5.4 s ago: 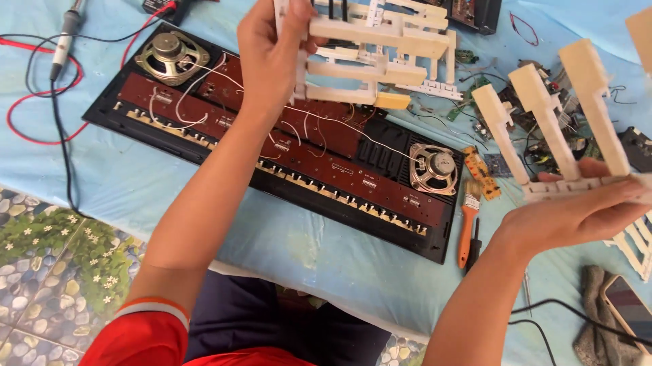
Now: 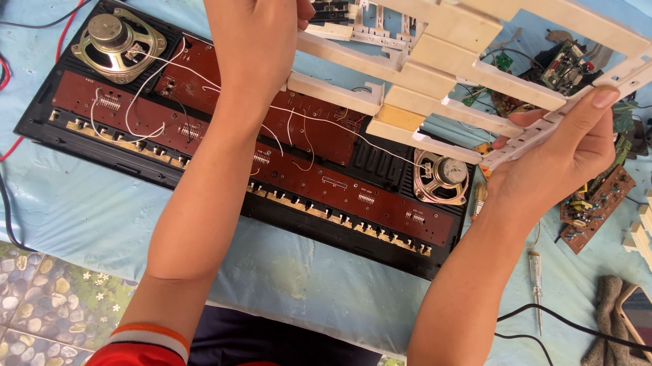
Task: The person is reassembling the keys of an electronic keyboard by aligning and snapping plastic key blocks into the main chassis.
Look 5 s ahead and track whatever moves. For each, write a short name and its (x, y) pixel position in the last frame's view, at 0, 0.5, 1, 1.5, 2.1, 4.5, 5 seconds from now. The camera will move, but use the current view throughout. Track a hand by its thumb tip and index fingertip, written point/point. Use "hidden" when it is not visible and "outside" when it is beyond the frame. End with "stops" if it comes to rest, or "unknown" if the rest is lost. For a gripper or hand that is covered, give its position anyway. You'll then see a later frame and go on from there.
white three-key block with one yellowed key: hidden hidden hidden (398, 78) (415, 88) hidden (426, 95)
white four-key block: (514, 85) (515, 85) (497, 82) (469, 78) (456, 75) (450, 72) (447, 73)
right hand: (595, 107)/(555, 109) (597, 107)/(554, 113) (582, 99)/(539, 119) (555, 91)/(515, 117) (559, 90)/(533, 132) (516, 85)/(532, 58) (515, 87)/(527, 61)

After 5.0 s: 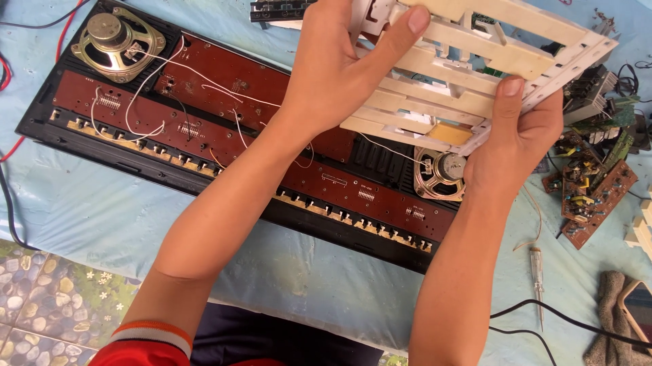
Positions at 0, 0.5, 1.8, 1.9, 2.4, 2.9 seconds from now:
white three-key block with one yellowed key: (424, 93) (435, 95) (457, 104) (462, 108) (467, 98) (452, 79)
white four-key block: (446, 70) (456, 74) (464, 82) (476, 81) (479, 72) (497, 70)
left hand: (419, 16)/outside (386, 6)/(421, 31) (368, 18)/outside (367, 23)/outside (378, 20)/(403, 26) outside/(389, 18)
right hand: (514, 83)/(527, 57) (530, 86)/(544, 59) (551, 107)/(550, 97) (559, 110)/(559, 98) (578, 106)/(561, 81) (603, 111)/(567, 82)

